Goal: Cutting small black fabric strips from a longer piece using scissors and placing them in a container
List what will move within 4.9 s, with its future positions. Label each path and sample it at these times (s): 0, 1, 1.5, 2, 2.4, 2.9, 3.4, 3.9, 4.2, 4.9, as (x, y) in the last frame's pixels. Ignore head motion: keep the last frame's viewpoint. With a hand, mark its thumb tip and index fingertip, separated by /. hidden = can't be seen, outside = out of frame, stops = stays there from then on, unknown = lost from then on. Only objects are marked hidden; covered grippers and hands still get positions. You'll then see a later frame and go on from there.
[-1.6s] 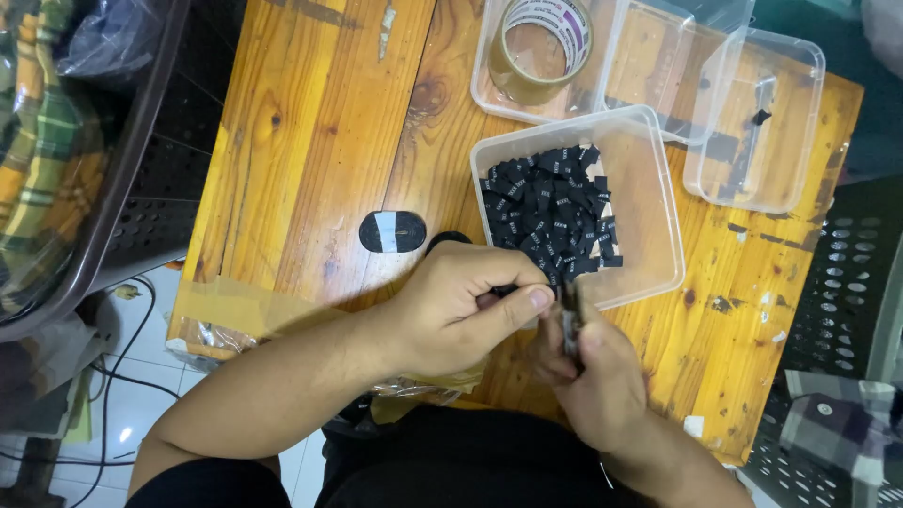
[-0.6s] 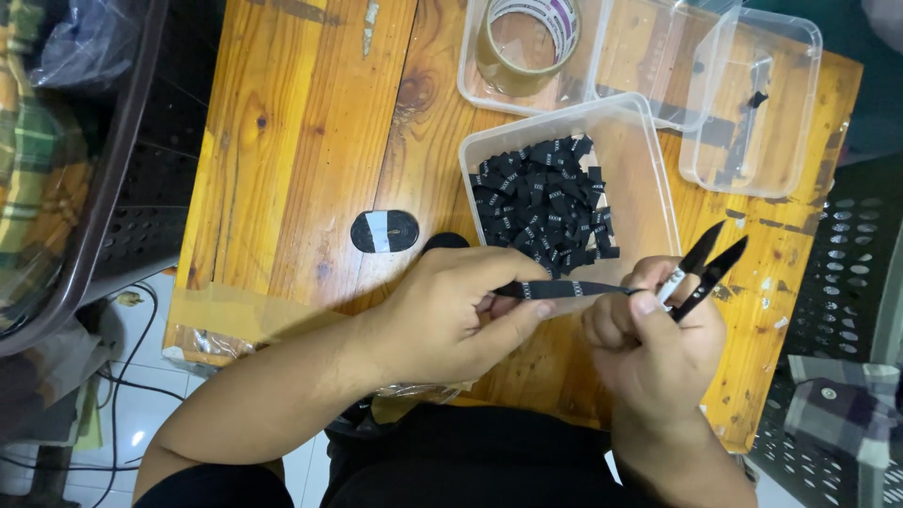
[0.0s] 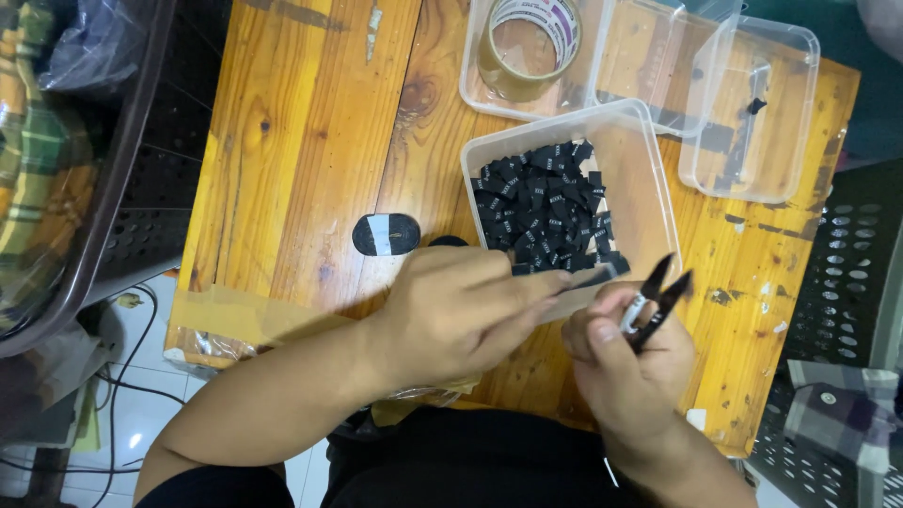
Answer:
black thread snips: (652, 306) (642, 303) (575, 316) (556, 315) (557, 316) (552, 310) stops
long black label strip: (581, 278) (564, 309) (513, 276) (504, 270) (507, 278) (508, 285) (504, 287) (502, 288) (499, 288) (495, 288)
left hand: (545, 299)/(559, 277) (559, 323)/(551, 318) (519, 276)/(522, 292) (508, 264)/(515, 273) (528, 282)/(527, 296) (535, 288)/(533, 297) (534, 287)/(532, 301) (534, 285)/(528, 301) (530, 284)/(527, 305) (528, 281)/(527, 312)
right hand: (593, 323)/(589, 322) (588, 317)/(585, 336) (595, 320)/(531, 320) (581, 325)/(527, 347) (576, 328)/(533, 351) (568, 327)/(531, 352) stops

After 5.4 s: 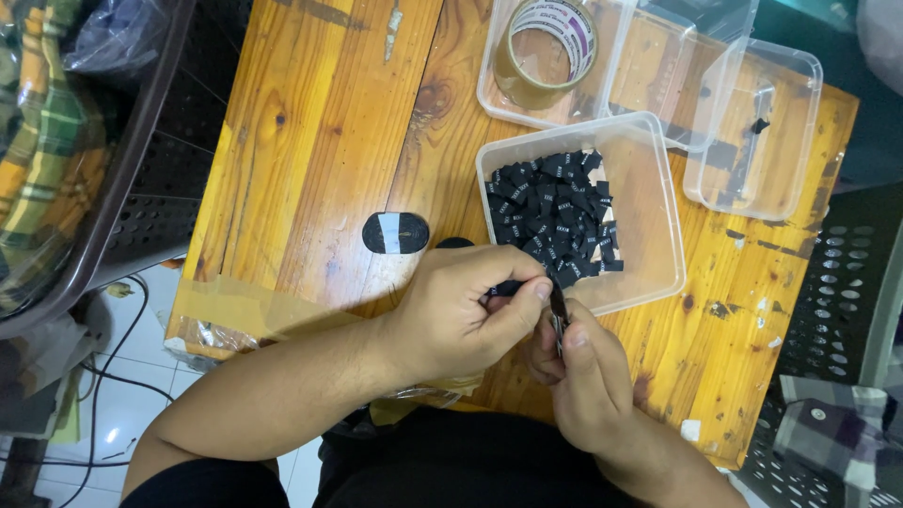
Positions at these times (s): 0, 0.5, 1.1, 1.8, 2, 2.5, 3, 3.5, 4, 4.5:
black thread snips: (557, 313) (556, 312) (557, 314) (557, 310) (557, 310) (634, 303) (667, 294) (656, 294) (568, 312) (560, 313)
long black label strip: (511, 288) (509, 288) (512, 292) (512, 292) (512, 291) (548, 303) (569, 307) (525, 285) (518, 270) (514, 289)
left hand: (546, 282)/(541, 304) (542, 281)/(533, 310) (547, 289)/(541, 310) (548, 287)/(541, 312) (545, 286)/(541, 311) (557, 306)/(570, 301) (557, 311)/(556, 309) (549, 287)/(552, 303) (531, 271)/(538, 277) (542, 283)/(537, 300)
right hand: (575, 328)/(541, 357) (572, 329)/(543, 360) (572, 329)/(545, 357) (572, 325)/(544, 357) (570, 326)/(548, 360) (579, 324)/(577, 301) (609, 309)/(611, 323) (687, 320)/(616, 290) (587, 327)/(549, 352) (575, 327)/(540, 354)

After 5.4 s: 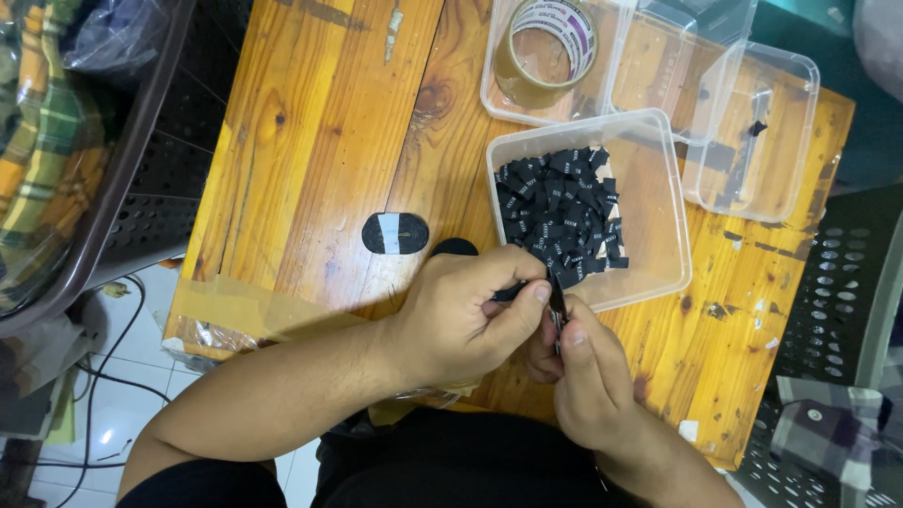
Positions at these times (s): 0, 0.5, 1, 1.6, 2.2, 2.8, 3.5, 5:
black thread snips: (557, 312) (554, 311) (558, 312) (553, 310) (553, 311) (555, 312) (556, 312) (600, 298)
long black label strip: (511, 292) (509, 293) (509, 291) (504, 290) (505, 294) (508, 295) (511, 297) (512, 257)
left hand: (543, 286)/(535, 302) (543, 284)/(538, 305) (541, 281)/(540, 300) (538, 280)/(534, 298) (539, 285)/(536, 303) (542, 286)/(538, 308) (545, 291)/(542, 309) (530, 254)/(545, 248)
right hand: (570, 327)/(543, 356) (568, 327)/(544, 357) (573, 325)/(537, 351) (566, 330)/(537, 354) (567, 328)/(542, 357) (570, 327)/(542, 356) (571, 325)/(544, 353) (602, 338)/(569, 295)

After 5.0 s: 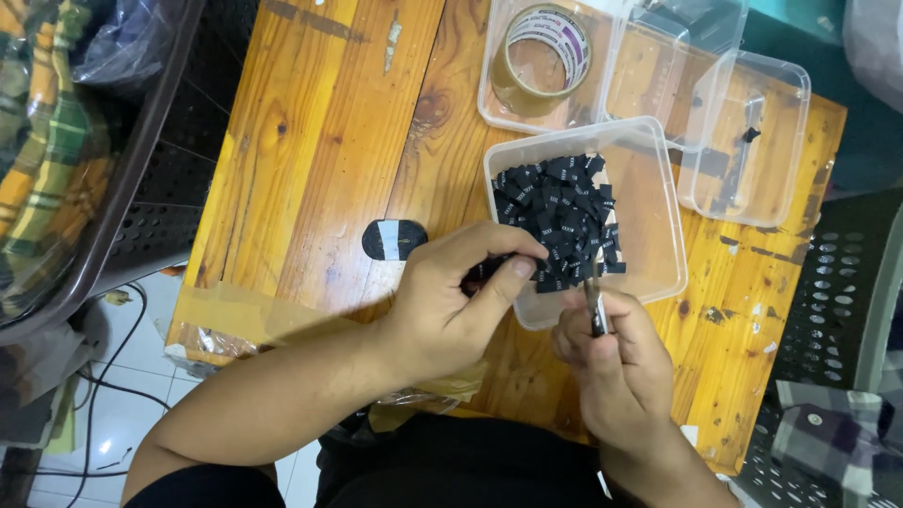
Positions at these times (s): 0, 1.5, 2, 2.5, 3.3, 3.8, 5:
black thread snips: (595, 303) (637, 287) (604, 293) (614, 306) (607, 313) (604, 315) (744, 214)
long black label strip: (508, 264) (543, 265) (543, 271) (540, 275) (540, 275) (538, 278) (553, 282)
clear plastic tub of black labels: (584, 222) (584, 222) (584, 222) (584, 222) (584, 222) (584, 222) (624, 233)
left hand: (526, 261)/(541, 254) (541, 279)/(559, 252) (544, 288)/(563, 255) (544, 287)/(555, 265) (542, 286)/(560, 263) (542, 290)/(559, 266) (548, 289)/(571, 266)
right hand: (598, 343)/(565, 301) (618, 300)/(640, 254) (602, 294)/(618, 261) (593, 309)/(618, 293) (590, 324)/(609, 301) (617, 337)/(615, 289) (735, 215)/(752, 210)

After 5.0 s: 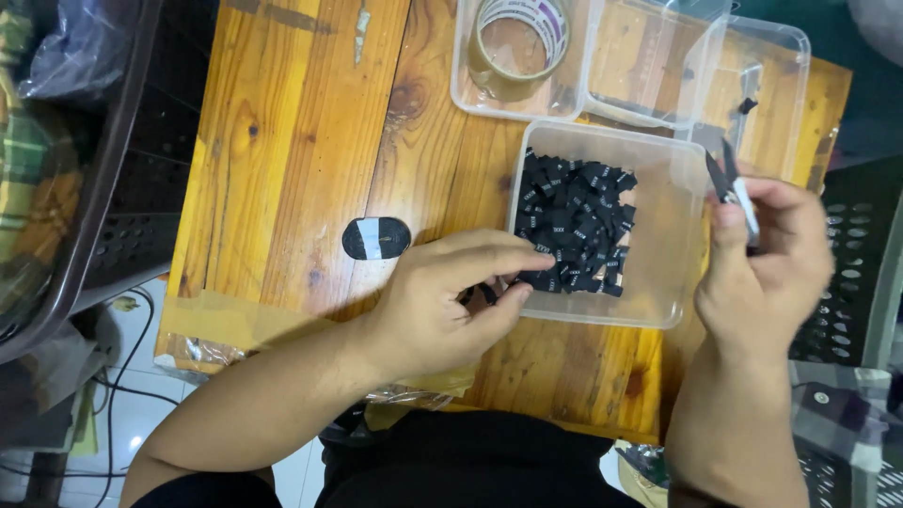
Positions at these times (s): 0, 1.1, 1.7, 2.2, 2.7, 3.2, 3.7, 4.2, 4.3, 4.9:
black thread snips: (735, 195) (615, 354) (629, 261) (592, 312) (577, 305) stops
long black label strip: (531, 279) (521, 244) (514, 244) (522, 265) (516, 278) (517, 284) (515, 288) stops
clear plastic tub of black labels: (607, 223) (525, 322) (516, 303) stops
left hand: (527, 286)/(548, 262) (518, 280)/(531, 241) (517, 274)/(527, 237) (515, 273)/(530, 248) (517, 286)/(536, 256) (517, 291)/(540, 263) (517, 293)/(538, 271) stops
right hand: (725, 197)/(744, 190) (610, 373)/(599, 343) (637, 297)/(634, 252) (629, 323)/(584, 307) (609, 319)/(583, 325) (601, 317)/(574, 318) (602, 322)/(575, 322) (599, 321)/(576, 322) (602, 322)/(582, 318) (601, 324)/(580, 315)

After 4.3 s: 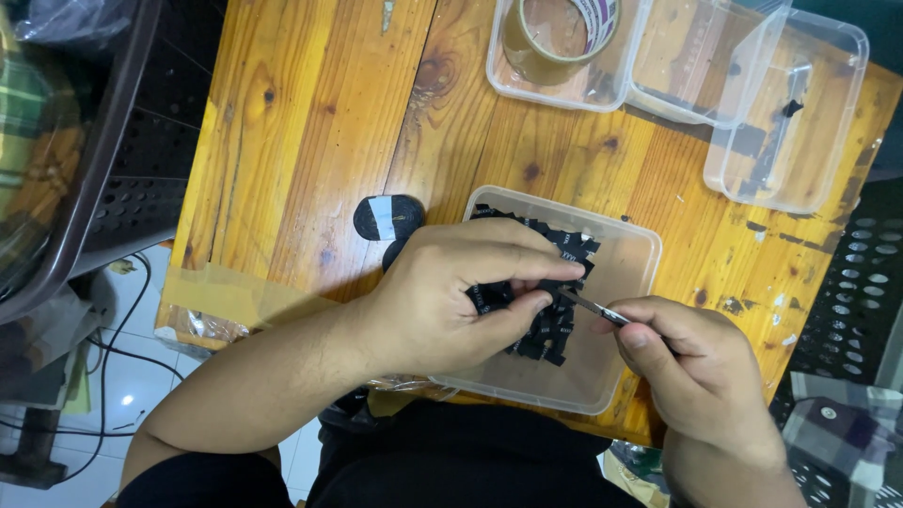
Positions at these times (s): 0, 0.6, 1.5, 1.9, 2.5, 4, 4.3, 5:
black thread snips: (600, 309) (599, 311) (599, 311) (600, 311) (598, 310) (591, 310) (602, 315) (632, 312)
left hand: (549, 289)/(578, 270) (553, 293)/(581, 274) (549, 293)/(580, 276) (553, 294)/(580, 275) (553, 296)/(581, 274) (553, 308)/(584, 280) (549, 309)/(570, 268) (540, 285)/(551, 288)
right hand: (630, 327)/(606, 321) (628, 329)/(604, 317) (625, 328)/(599, 321) (627, 328)/(602, 323) (626, 328)/(595, 325) (621, 328)/(595, 318) (634, 330)/(606, 327) (674, 332)/(627, 323)

